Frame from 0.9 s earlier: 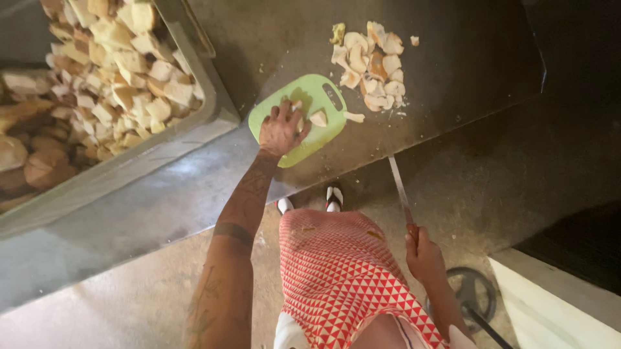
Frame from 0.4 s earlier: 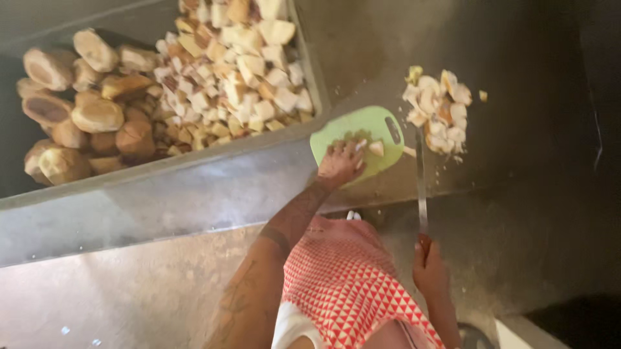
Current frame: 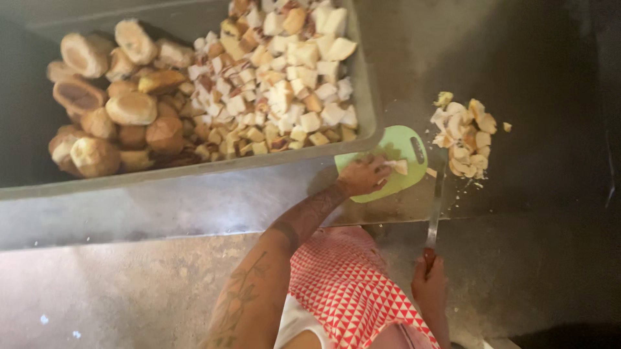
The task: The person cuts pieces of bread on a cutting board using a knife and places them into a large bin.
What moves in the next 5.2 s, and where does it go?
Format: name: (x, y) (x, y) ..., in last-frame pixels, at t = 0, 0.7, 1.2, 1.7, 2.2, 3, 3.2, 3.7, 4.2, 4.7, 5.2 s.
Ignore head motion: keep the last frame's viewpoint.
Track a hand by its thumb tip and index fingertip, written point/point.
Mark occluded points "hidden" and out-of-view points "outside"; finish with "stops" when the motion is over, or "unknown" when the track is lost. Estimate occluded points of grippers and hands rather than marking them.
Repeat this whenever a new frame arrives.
long knife with wooden handle: (436, 208) (450, 178) (456, 189) (441, 213) (417, 232) (409, 217) (398, 216) (385, 214) (402, 213) (505, 124) (363, 29)
green cutting board: (382, 163) (382, 163) (382, 163) (382, 163) (382, 163) (382, 163) (343, 157) (349, 161) (397, 171) (415, 161) (415, 161)
handful of cut bread chunks: (385, 166) (415, 204) hidden hidden hidden hidden hidden hidden hidden hidden hidden
small triangular bread piece: (400, 167) (400, 167) (400, 167) (400, 167) (362, 166) hidden hidden hidden hidden hidden hidden
pale trimmed bread roll: (175, 53) (175, 53) (175, 53) (175, 53) (175, 53) (175, 53) (175, 53) (175, 53) (175, 53) (175, 53) (222, 82)
left hand: (381, 184)/(387, 170) (418, 226)/(421, 195) (282, 83)/(257, 58) (313, 139)/(317, 112) (363, 172)/(369, 165) (352, 195)/(358, 165) (345, 202)/(351, 177) (331, 190)/(342, 186) (359, 208)/(370, 195) (164, 103)/(168, 72) (189, 53)/(188, 50)
right hand: (419, 260)/(426, 264) (420, 247)/(422, 252) (424, 243)/(430, 238) (419, 258)/(427, 258) (399, 278)/(404, 278) (398, 253)/(404, 254) (394, 258)/(400, 255) (382, 257)/(387, 256) (396, 248)/(395, 242) (427, 196)/(440, 191) (344, 125)/(367, 98)

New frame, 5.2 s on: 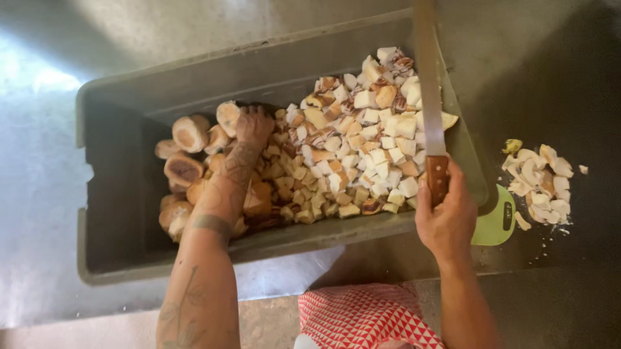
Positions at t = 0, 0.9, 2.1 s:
long knife with wooden handle: (431, 105) (531, 192) (446, 198)
pale trimmed bread roll: (308, 150) (428, 213) (418, 192)
left hand: (264, 126)/(262, 123) (428, 238)/(443, 195) (417, 203)/(416, 185)
right hand: (421, 181)/(440, 157) (478, 267)/(486, 244) (466, 244)/(469, 231)

